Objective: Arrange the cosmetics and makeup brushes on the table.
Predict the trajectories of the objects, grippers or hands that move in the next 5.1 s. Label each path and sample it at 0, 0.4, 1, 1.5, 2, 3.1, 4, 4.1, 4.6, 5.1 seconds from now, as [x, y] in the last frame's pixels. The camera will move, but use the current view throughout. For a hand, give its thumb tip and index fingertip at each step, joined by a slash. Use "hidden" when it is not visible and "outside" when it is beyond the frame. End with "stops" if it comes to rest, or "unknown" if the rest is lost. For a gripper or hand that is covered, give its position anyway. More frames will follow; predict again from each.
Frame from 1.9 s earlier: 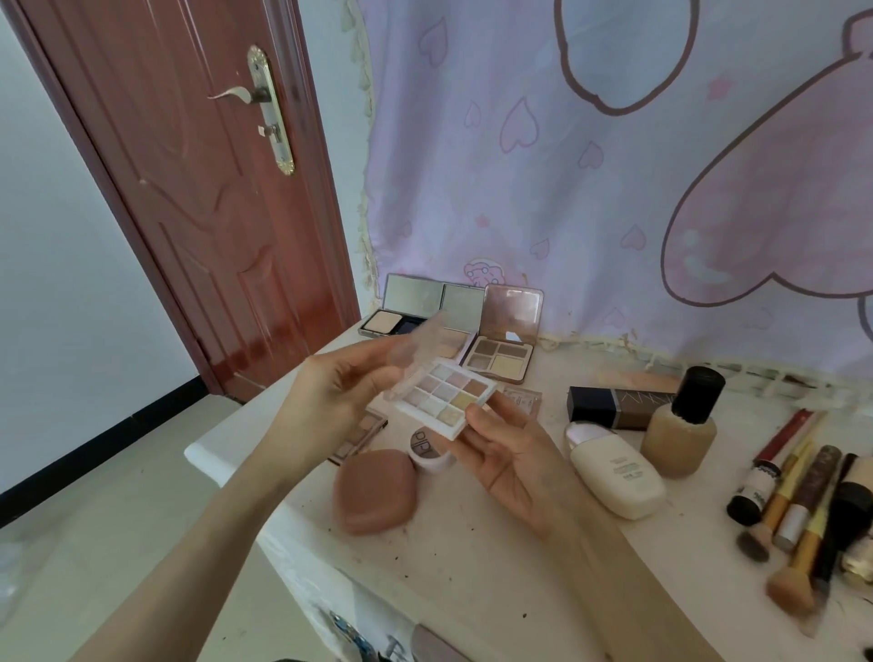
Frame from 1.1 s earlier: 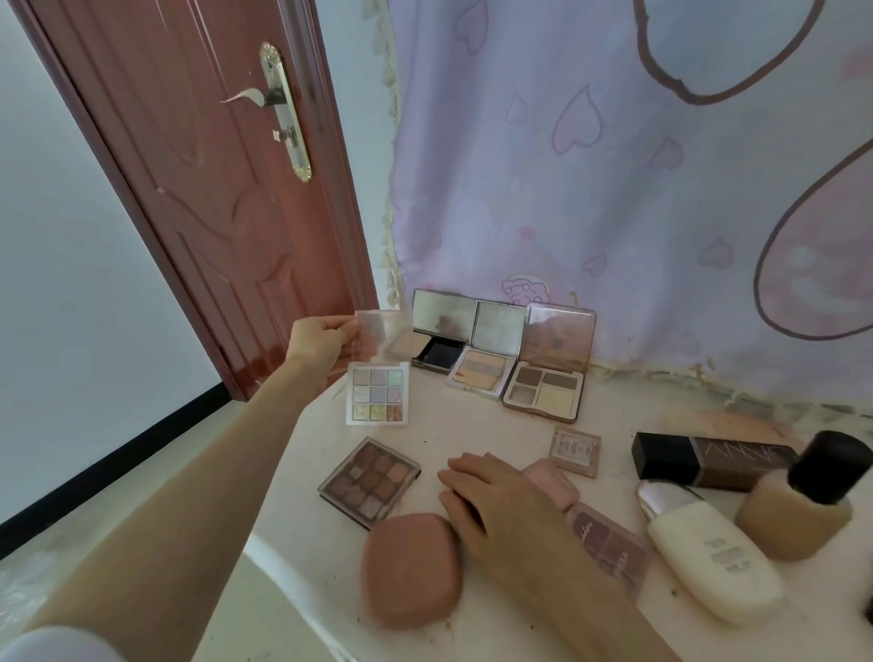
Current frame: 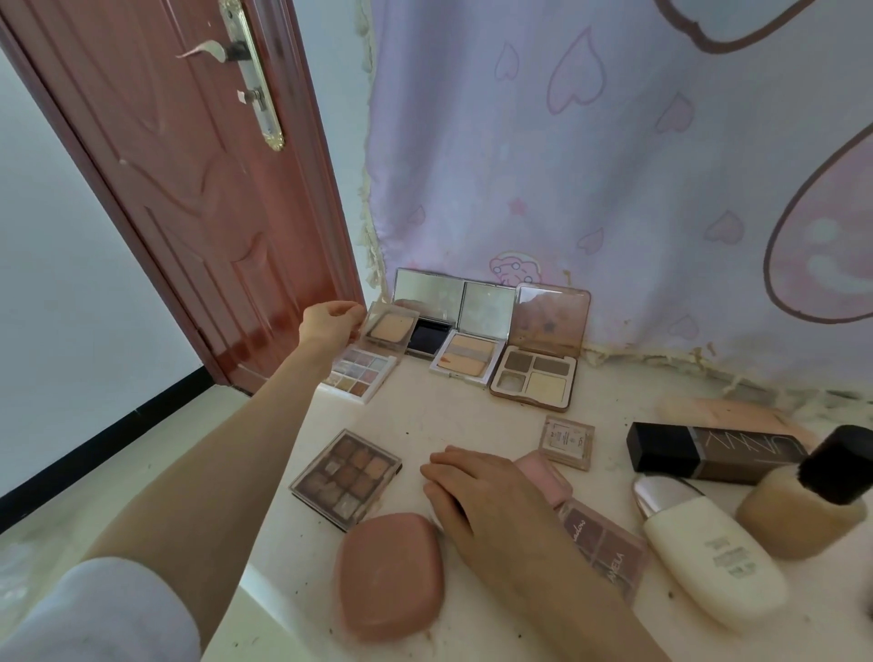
small round white concealer pot: hidden hidden [467, 523] [470, 491] [467, 504] [442, 472] [456, 398] [454, 396] [456, 409] [456, 409]
round white lid with black lettering: hidden hidden [463, 504] [455, 486] [442, 491] [382, 440] [413, 385] [411, 383] [411, 393] [411, 393]
left hand: [359, 312]/[361, 311] [344, 339]/[342, 317] [451, 599]/[442, 504] [450, 506]/[467, 465] [465, 527]/[461, 433] [405, 456]/[395, 403] [422, 396]/[421, 338] [421, 392]/[419, 331] [428, 536]/[437, 470] [448, 661]/[453, 514]
right hand: [421, 478]/[406, 495] [422, 475]/[406, 449] [452, 535]/[442, 460] [455, 478]/[463, 433] [473, 448]/[422, 481] [458, 454]/[435, 443] [454, 408]/[457, 351] [458, 403]/[459, 348] [464, 482]/[471, 446] [486, 485]/[504, 432]

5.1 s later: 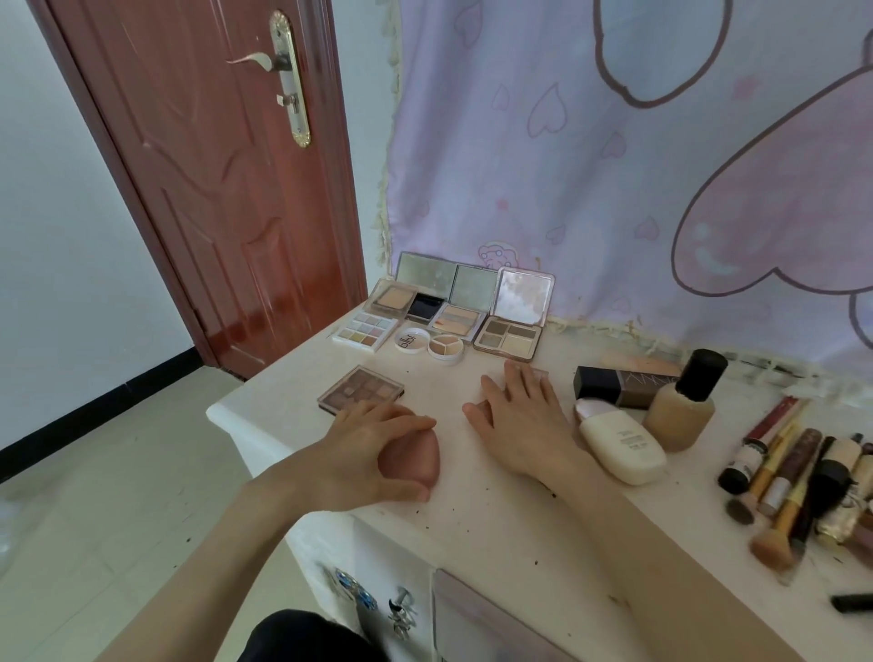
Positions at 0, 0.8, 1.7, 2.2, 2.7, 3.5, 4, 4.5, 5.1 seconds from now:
rounded pink cushion compact with mirror: [406, 459] [462, 397] [488, 410] [477, 405] [472, 411] [467, 394] [486, 392] [496, 391] [504, 383]
left hand: [438, 492]/[444, 412] [486, 423]/[463, 342] [510, 465]/[512, 347] [480, 373]/[485, 372] [483, 400]/[489, 381] [451, 353]/[467, 368] [499, 326]/[488, 330] [473, 328]/[491, 331] [486, 347]/[473, 320]
right hand: [468, 402]/[482, 372] [487, 381]/[444, 402] [510, 373]/[461, 383] [465, 430]/[479, 360] [457, 448]/[470, 368] [468, 434]/[487, 368] [472, 424]/[479, 370] [526, 380]/[474, 375] [531, 364]/[487, 362]

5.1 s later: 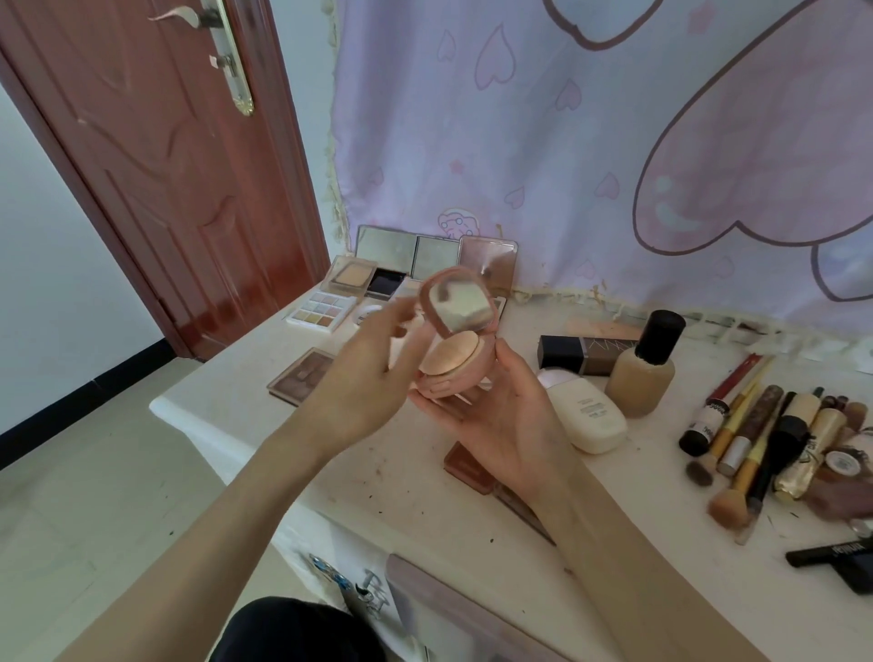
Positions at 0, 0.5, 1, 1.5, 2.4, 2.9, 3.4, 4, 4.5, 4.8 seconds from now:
brown nine-pan eyeshadow palette: [303, 377] [303, 377] [303, 377] [303, 377] [274, 386] [285, 353] [318, 358] [302, 377] [316, 384] [319, 388]
left hand: [432, 320]/[423, 292] [471, 377]/[465, 342] [452, 380]/[440, 339] [461, 363]/[450, 328] [326, 393]/[283, 353] [313, 355]/[321, 361] [333, 339]/[340, 373] [350, 418]/[350, 307] [349, 420]/[360, 317] [347, 413]/[360, 324]
right hand: [483, 336]/[439, 336] [469, 350]/[437, 334] [470, 318]/[451, 316] [490, 308]/[489, 319] [358, 387]/[344, 361] [327, 393]/[344, 335] [306, 392]/[352, 321] [349, 346]/[307, 365] stops

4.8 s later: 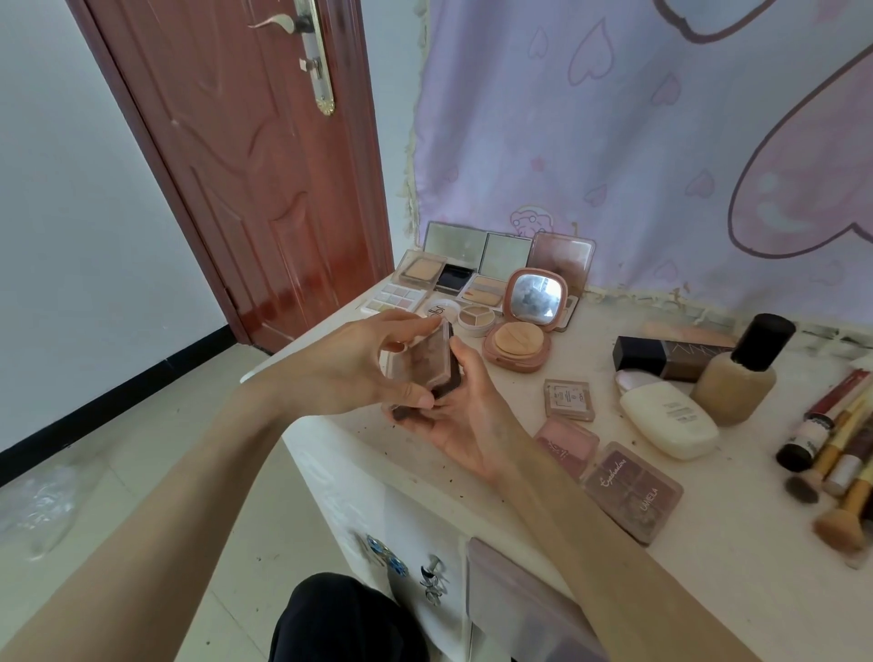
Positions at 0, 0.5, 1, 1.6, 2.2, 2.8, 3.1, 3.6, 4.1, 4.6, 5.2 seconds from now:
brown nine-pan eyeshadow palette: [427, 369] [400, 365] [345, 341] [360, 333] stops
small clear square highlighter case: [567, 400] [567, 400] [567, 400] [567, 400] [567, 400] [567, 400] [567, 400] [567, 400] [568, 397] [536, 364] [524, 372]
left hand: [437, 398]/[448, 314] [389, 287]/[408, 287] [361, 265]/[377, 274] [391, 265]/[395, 264] [371, 275]/[389, 258] [535, 363]/[475, 313] [535, 358]/[482, 312] [526, 365]/[485, 310] [524, 398]/[526, 370] [551, 402]/[521, 322] [540, 398]/[519, 344]
right hand: [441, 336]/[398, 350] [426, 345]/[385, 361] [384, 350]/[384, 326] [366, 368]/[379, 330] [402, 354]/[402, 322] [550, 352]/[544, 328] [555, 346]/[547, 320] [570, 355]/[540, 321] [570, 402]/[553, 378] [533, 365]/[524, 353] [530, 365]/[505, 363]

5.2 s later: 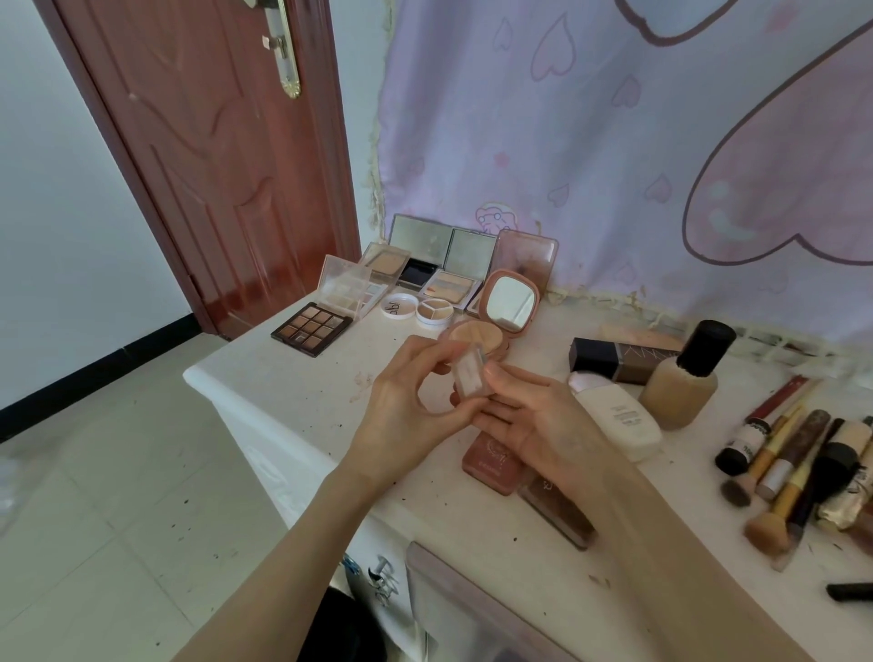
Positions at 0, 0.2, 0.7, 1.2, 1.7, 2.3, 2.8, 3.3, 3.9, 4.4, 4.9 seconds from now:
small clear square highlighter case: [469, 373] [470, 370] [480, 369] [350, 361] [370, 345] [361, 342] stops
pink square blush case: [492, 463] [492, 463] [492, 463] [492, 463] [492, 463] [492, 463] [492, 463] [488, 400] [484, 377] [488, 377] [488, 371]
left hand: [487, 399]/[469, 343] [482, 392]/[463, 338] [427, 371]/[422, 348] [352, 303]/[353, 291] [378, 289]/[383, 283] [379, 346]/[348, 317] [389, 357]/[373, 319] [462, 424]/[464, 367] [491, 407]/[468, 353] [498, 413]/[483, 348] [487, 394]/[491, 351]
right hand: [479, 365]/[456, 362] [480, 361]/[460, 349] [465, 378]/[481, 341] [428, 426]/[436, 377] [424, 432]/[432, 374] [428, 429]/[432, 378] [491, 385]/[479, 367] [468, 386]/[473, 366] [511, 357]/[494, 362] [505, 353]/[467, 363] [498, 349]/[476, 378]

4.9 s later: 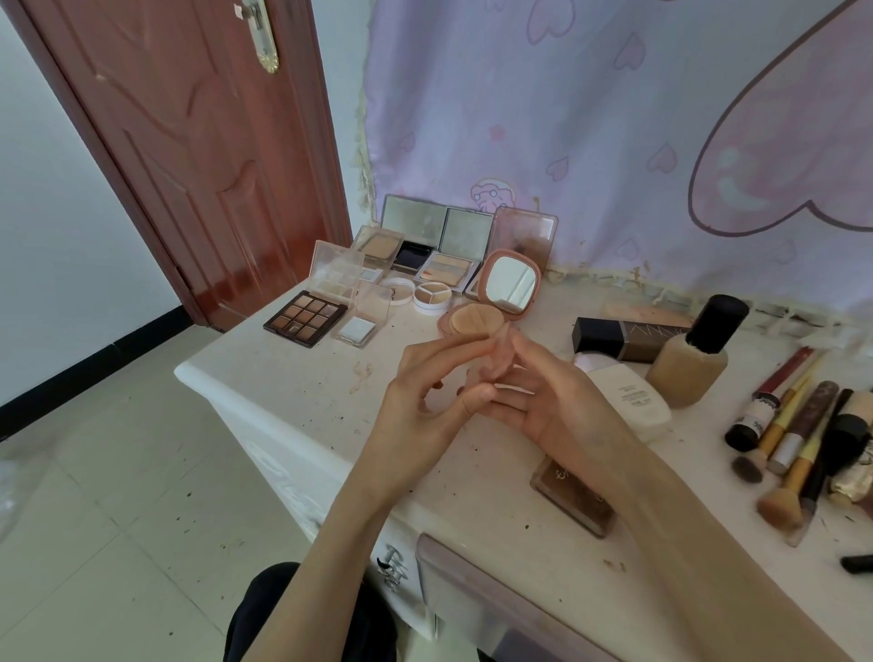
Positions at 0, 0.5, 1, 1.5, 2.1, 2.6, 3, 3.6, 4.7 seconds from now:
pink square blush case: [495, 358] [502, 354] [492, 369] [469, 367] [398, 354] [401, 345] stops
mauve eyeshadow case with white lettering: [574, 496] [574, 496] [574, 496] [574, 496] [574, 496] [574, 496] [574, 496] [616, 496] [534, 399]
left hand: [494, 381]/[495, 337] [498, 382]/[492, 344] [499, 397]/[507, 346] [459, 322]/[480, 298] [423, 279]/[436, 293] [435, 272]/[443, 269] [436, 325]/[445, 294] [627, 525]/[601, 422] [520, 415]/[524, 373]
right hand: [503, 334]/[482, 366] [507, 326]/[471, 364] [515, 334]/[465, 365] [492, 341]/[450, 362] [444, 403]/[439, 366] [444, 409]/[435, 362] [457, 392]/[445, 357] [634, 458]/[618, 437] [543, 378]/[498, 380]

